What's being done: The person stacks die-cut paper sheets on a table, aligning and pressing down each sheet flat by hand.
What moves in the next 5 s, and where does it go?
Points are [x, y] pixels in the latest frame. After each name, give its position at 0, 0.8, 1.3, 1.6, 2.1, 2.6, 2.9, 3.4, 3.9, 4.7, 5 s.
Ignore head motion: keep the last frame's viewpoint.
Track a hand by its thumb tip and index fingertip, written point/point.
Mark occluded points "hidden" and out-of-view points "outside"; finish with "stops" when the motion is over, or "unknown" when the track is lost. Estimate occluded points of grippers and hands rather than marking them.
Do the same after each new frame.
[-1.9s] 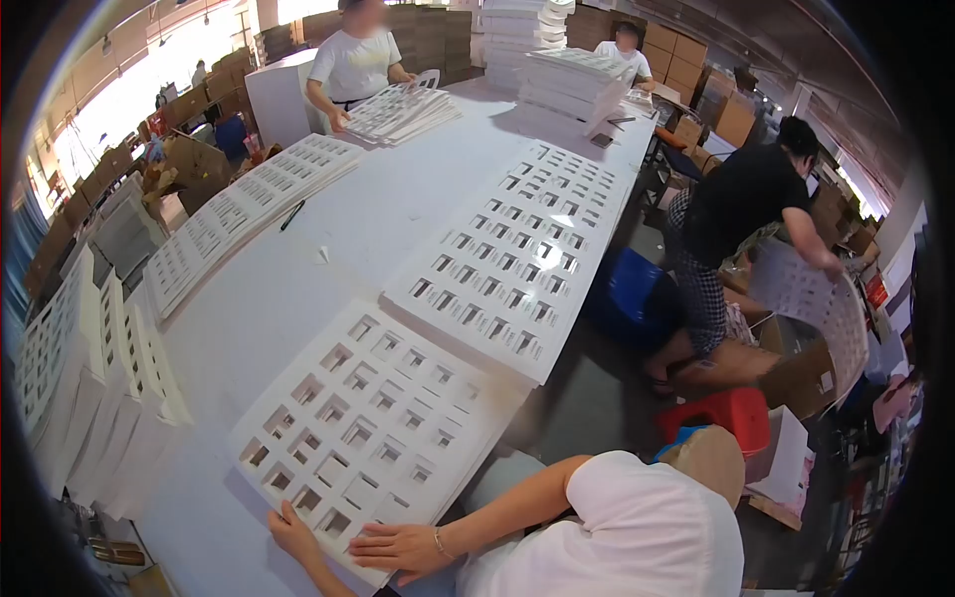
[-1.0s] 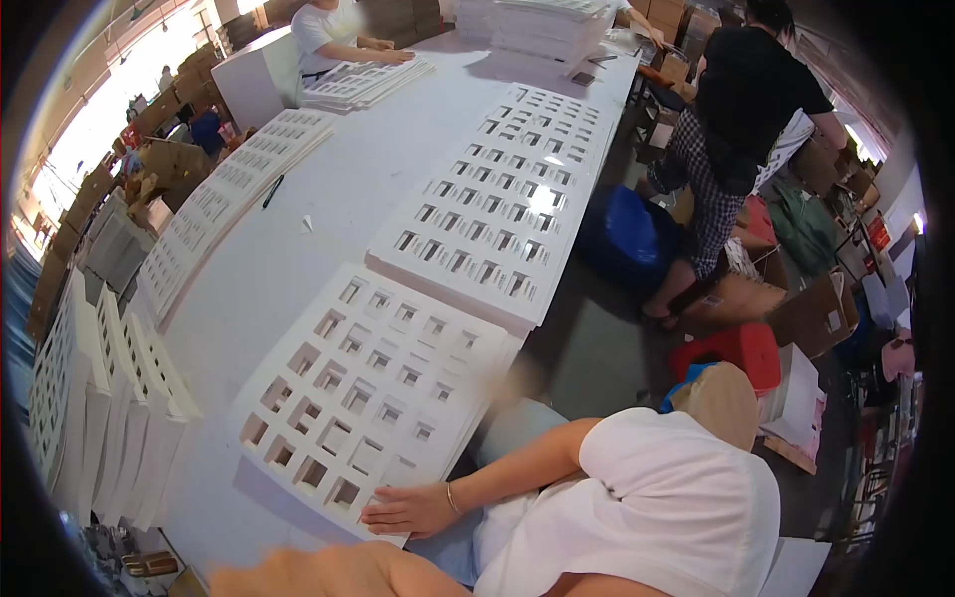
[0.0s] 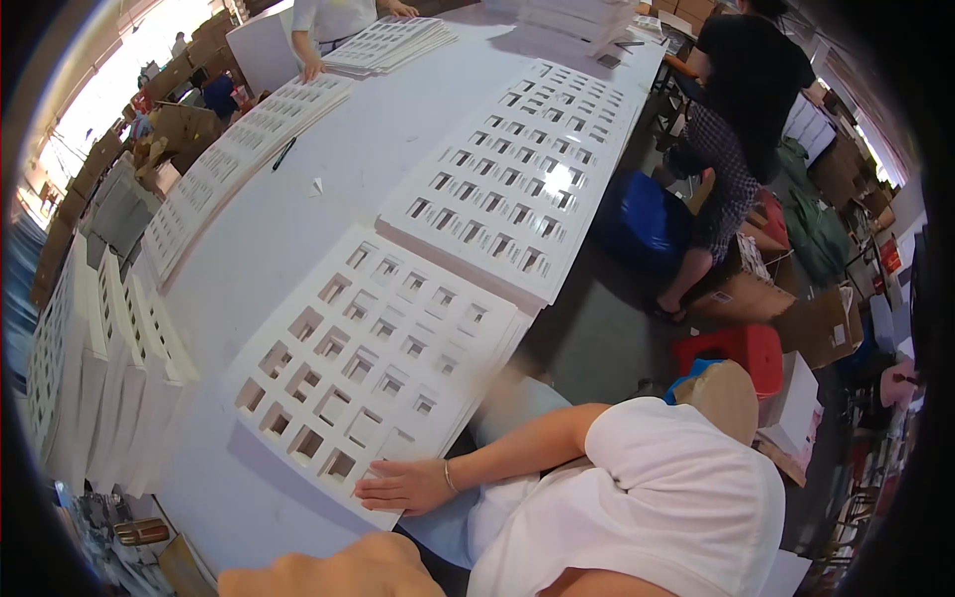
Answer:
white die-cut paper sheet: [494, 204] [494, 204] [494, 204] [494, 204] [502, 194] [418, 243] [370, 339] [364, 349] [363, 363] [351, 369] [353, 368]
right hand: [400, 514]/[364, 499] [402, 516]/[361, 509] [401, 515]/[368, 508] [419, 326]/[417, 304] [476, 270]/[484, 257] [439, 161]/[443, 187] [432, 232]/[447, 242] [439, 250]/[446, 240] [429, 265]/[447, 248] [412, 301]/[410, 273] [406, 504]/[362, 493]

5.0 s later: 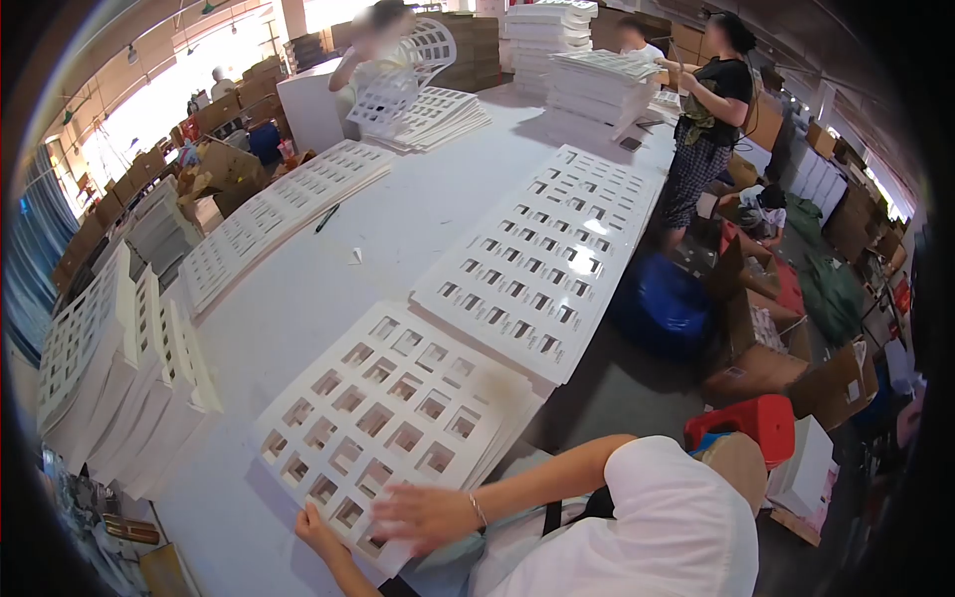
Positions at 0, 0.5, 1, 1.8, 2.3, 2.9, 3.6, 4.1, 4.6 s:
left hand: [307, 504]/[319, 509] [309, 503]/[319, 514] [288, 455]/[255, 442] [355, 500]/[310, 495] [358, 502]/[311, 500] [359, 504]/[312, 502] [358, 499]/[320, 500] [358, 501]/[315, 495] [354, 500]/[312, 495]
right hand: [413, 548]/[375, 531] [413, 560]/[382, 553] [413, 562]/[385, 552] [411, 558]/[384, 550] [420, 556]/[391, 553] stops

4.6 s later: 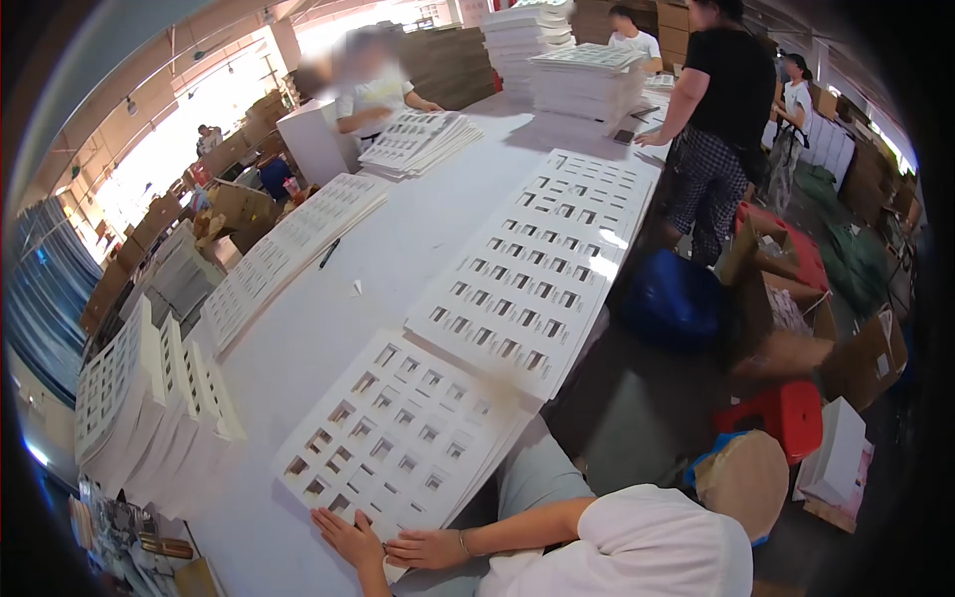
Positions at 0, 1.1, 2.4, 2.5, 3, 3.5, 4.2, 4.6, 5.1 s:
white die-cut paper sheet: [506, 301] [506, 301] [506, 301] [506, 301] [506, 301] [506, 301] [497, 298] [495, 275] [394, 358]
right hand: [415, 561]/[388, 558] [410, 559]/[399, 552] [438, 569]/[413, 565] [437, 568]/[412, 566] [436, 568]/[411, 567] [431, 573]/[405, 562] [471, 369]/[472, 347] [481, 333]/[483, 331] [403, 295]/[408, 315]

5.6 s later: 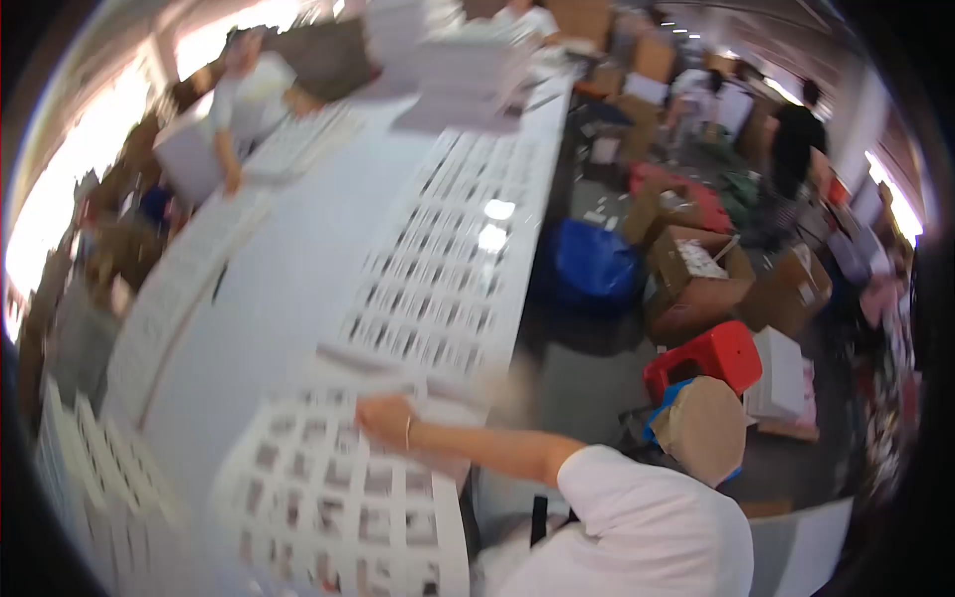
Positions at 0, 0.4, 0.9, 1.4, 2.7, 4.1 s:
white die-cut paper sheet: [332, 476] [334, 514] [325, 497] [338, 493] [355, 510] [326, 485]

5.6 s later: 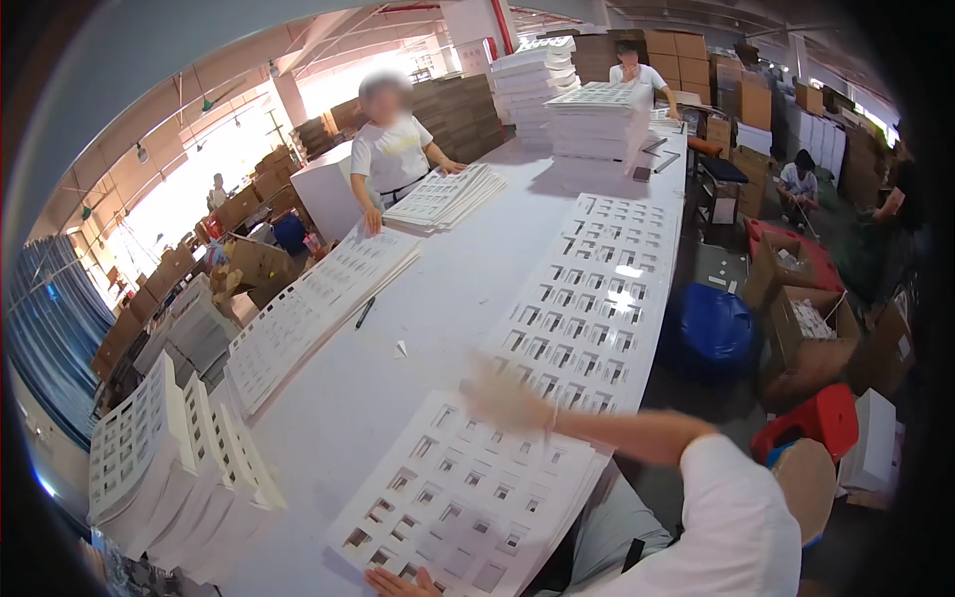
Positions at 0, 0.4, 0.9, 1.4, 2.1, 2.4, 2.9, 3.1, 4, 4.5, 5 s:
white die-cut paper sheet: [570, 340] [570, 340] [570, 340] [570, 340] [557, 352] [558, 351] [558, 329] [555, 326] [478, 464] [467, 499] [477, 479]
right hand: [471, 409]/[467, 354] [504, 328]/[501, 309] [540, 424]/[546, 395] [546, 418]/[551, 403] [544, 419]/[548, 407] [546, 416]/[550, 408] [554, 384]/[558, 385] [551, 376]/[560, 379] [526, 369]/[540, 375] [524, 395]/[532, 383] [529, 388]/[539, 384]

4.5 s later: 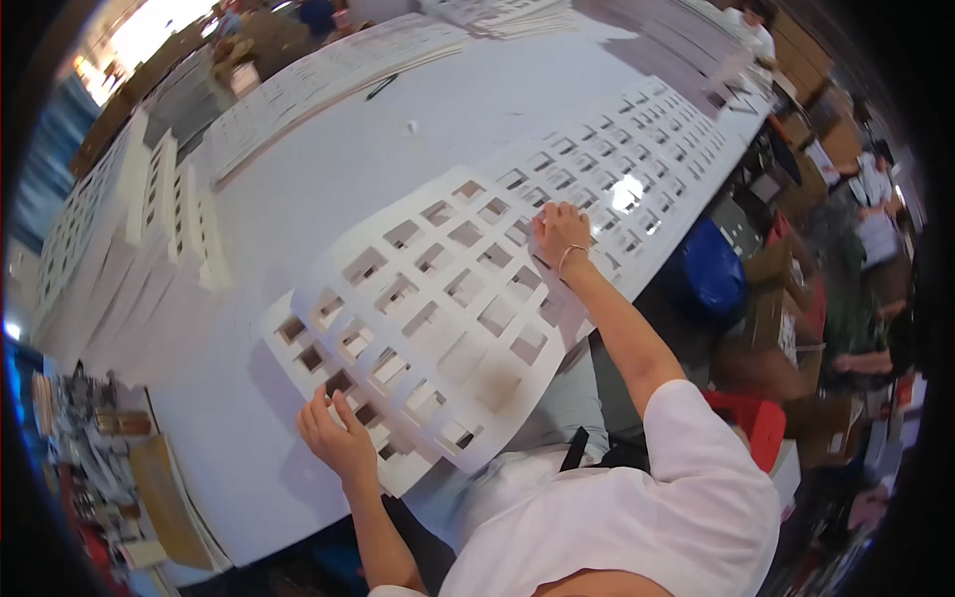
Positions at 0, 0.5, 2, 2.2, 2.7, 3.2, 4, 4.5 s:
white die-cut paper sheet: [433, 313] [449, 294] [415, 319] [406, 324] [405, 318] [414, 324] [429, 321] [429, 321]
left hand: [343, 393]/[325, 388] [375, 380]/[362, 372] [314, 390]/[310, 394] [309, 384]/[308, 387] [299, 374]/[318, 380] [300, 381]/[312, 380] [318, 312]/[280, 303] [365, 380]/[319, 362]
right hand: [537, 220]/[550, 212] [544, 215]/[554, 216] [510, 280]/[516, 257] [485, 316]/[489, 282] [416, 444]/[391, 429] [410, 478]/[379, 459] [407, 477]/[367, 452] [423, 419]/[408, 398]

